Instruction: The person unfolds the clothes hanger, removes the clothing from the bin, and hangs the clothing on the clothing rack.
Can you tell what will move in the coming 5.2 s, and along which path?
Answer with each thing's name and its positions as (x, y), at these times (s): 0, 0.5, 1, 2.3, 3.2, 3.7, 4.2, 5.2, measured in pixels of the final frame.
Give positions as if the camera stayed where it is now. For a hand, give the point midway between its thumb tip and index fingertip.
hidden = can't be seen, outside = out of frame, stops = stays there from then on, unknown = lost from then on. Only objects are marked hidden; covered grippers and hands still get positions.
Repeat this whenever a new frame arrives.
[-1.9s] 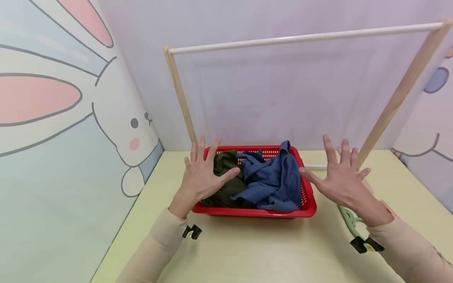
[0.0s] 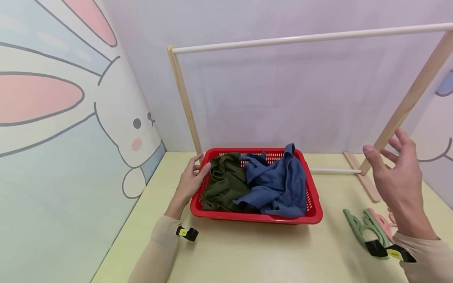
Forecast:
right hand: (387, 139) (392, 141) (422, 157) (419, 200) (412, 204) (403, 210) (396, 215) (399, 217)

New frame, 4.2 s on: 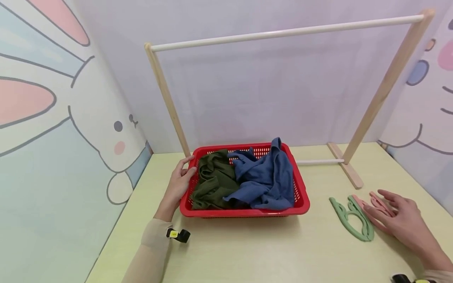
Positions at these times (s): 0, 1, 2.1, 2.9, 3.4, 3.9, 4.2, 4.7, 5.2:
pink folding clothes hanger: (373, 208) (373, 207) (377, 205) (378, 194) (364, 165) (327, 142) (312, 134) (301, 133) (301, 135)
right hand: (378, 201) (381, 202) (381, 203) (382, 192) (364, 161) (329, 137) (312, 129) (300, 129) (300, 131)

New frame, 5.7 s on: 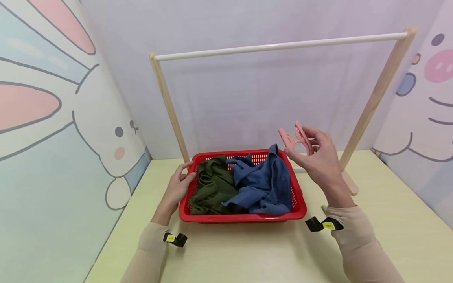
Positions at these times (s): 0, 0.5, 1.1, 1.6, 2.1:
pink folding clothes hanger: (297, 141) (296, 140) (288, 143) (282, 146) (269, 154)
left hand: (192, 168) (196, 149) (230, 142) (244, 151) (254, 155)
right hand: (295, 137) (295, 137) (287, 140) (279, 144) (266, 152)

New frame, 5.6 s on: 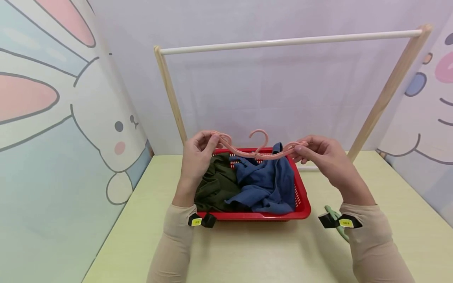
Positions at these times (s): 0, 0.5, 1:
pink folding clothes hanger: (257, 153) (259, 145) (265, 140)
right hand: (296, 150) (304, 146) (311, 140)

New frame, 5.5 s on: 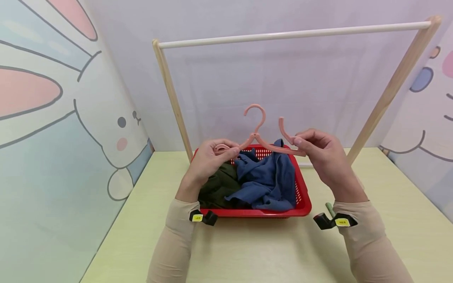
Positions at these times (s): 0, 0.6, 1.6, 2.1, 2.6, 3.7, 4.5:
pink folding clothes hanger: (254, 136) (241, 130) (238, 128) (238, 127) (238, 127) (247, 134) (248, 134)
left hand: (240, 150) (227, 146) (224, 144) (225, 144) (225, 144) (233, 149) (234, 149)
right hand: (296, 143) (309, 141) (304, 151) (304, 154) (304, 154) (302, 151) (303, 160)

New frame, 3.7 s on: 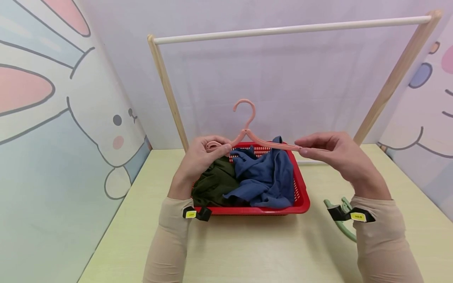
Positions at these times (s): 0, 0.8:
right hand: (301, 149) (303, 158)

